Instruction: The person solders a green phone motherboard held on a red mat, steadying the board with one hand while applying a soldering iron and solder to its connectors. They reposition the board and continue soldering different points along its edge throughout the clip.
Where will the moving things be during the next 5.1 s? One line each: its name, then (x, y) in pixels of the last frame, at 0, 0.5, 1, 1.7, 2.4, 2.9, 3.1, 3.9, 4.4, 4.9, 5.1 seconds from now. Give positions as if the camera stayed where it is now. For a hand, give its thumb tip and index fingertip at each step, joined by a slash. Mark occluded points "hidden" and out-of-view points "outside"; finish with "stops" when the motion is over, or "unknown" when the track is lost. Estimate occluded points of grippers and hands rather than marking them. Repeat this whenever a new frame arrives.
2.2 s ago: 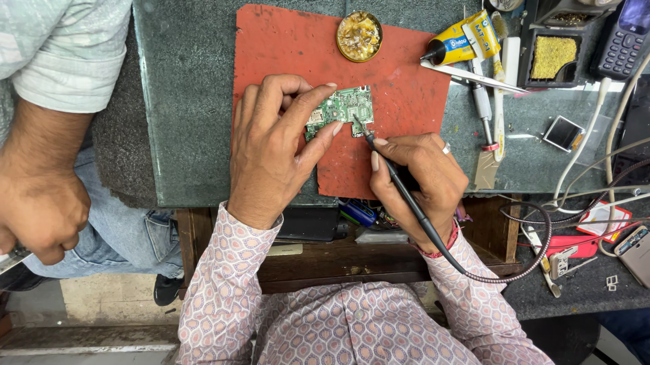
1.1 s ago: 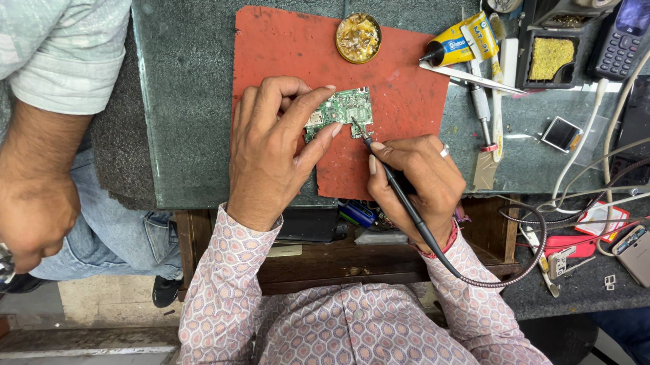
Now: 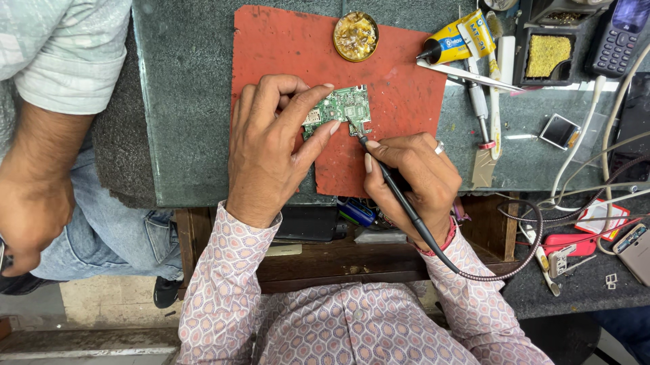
black corded soldering iron: (399, 194) (418, 176) (418, 180) stops
right hand: (372, 157)/(374, 148) (380, 153)/(394, 135) (380, 147)/(391, 139) stops

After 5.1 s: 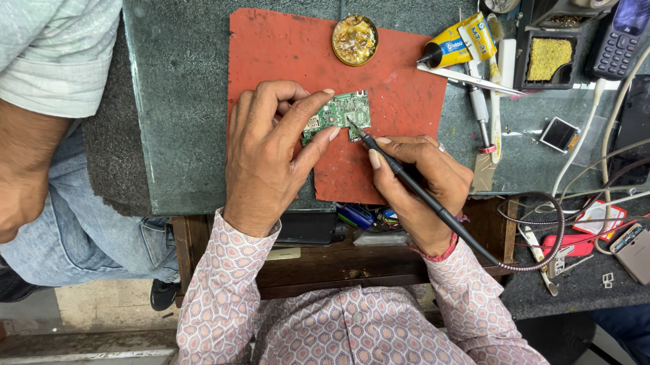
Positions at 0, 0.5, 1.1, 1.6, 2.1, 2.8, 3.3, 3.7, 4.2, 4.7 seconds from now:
black corded soldering iron: (415, 188) (417, 185) (443, 161) (442, 112) (440, 187) (407, 191) stops
right hand: (376, 153)/(387, 145) (380, 151)/(390, 143) (402, 126)/(412, 122) (396, 75)/(400, 70) (407, 141)/(403, 131) (379, 159)/(387, 144) stops

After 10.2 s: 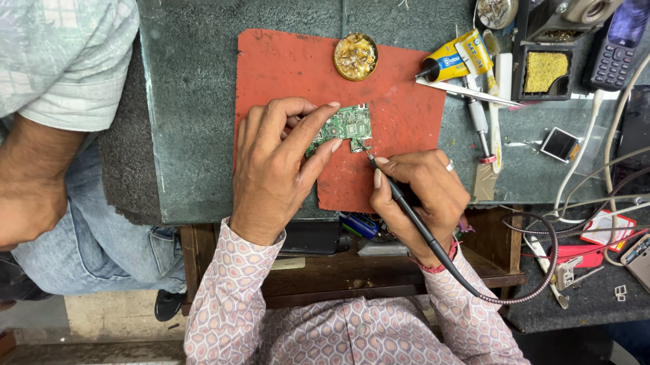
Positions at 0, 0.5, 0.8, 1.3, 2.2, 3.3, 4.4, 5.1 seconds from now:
black corded soldering iron: (405, 207) (441, 167) (446, 124) (434, 128) (429, 125) (418, 209) (412, 211) (410, 213)
right hand: (381, 173)/(387, 168) (402, 120)/(408, 113) (396, 67)/(400, 69) (396, 76)/(406, 78) (394, 76)/(404, 76) (392, 174)/(398, 158) (385, 172)/(392, 160) (384, 174)/(391, 163)

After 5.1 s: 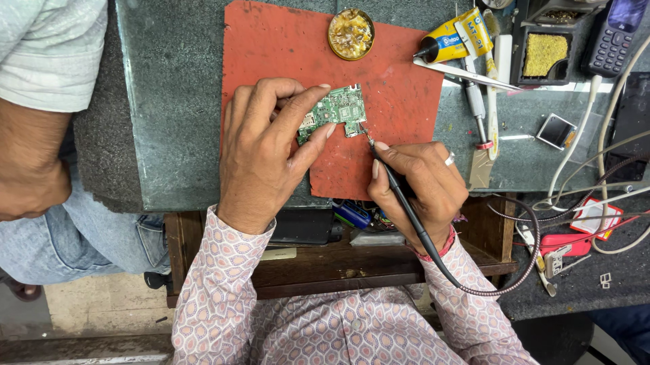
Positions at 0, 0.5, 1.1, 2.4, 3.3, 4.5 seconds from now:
green phone motherboard: (333, 109) (333, 109) (333, 110) (350, 94) (337, 97) (330, 123)
black corded soldering iron: (404, 202) (404, 203) (406, 202) (454, 178) (446, 63) (466, 129)
left hand: (332, 132)/(323, 89) (330, 131)/(323, 87) (332, 132)/(323, 88) (356, 110)/(342, 52) (329, 132)/(333, 79) (332, 168)/(338, 86)
right hand: (378, 162)/(385, 150) (375, 161)/(381, 150) (377, 160)/(383, 147) (437, 125)/(440, 114) (391, 32)/(395, 24) (409, 103)/(393, 103)

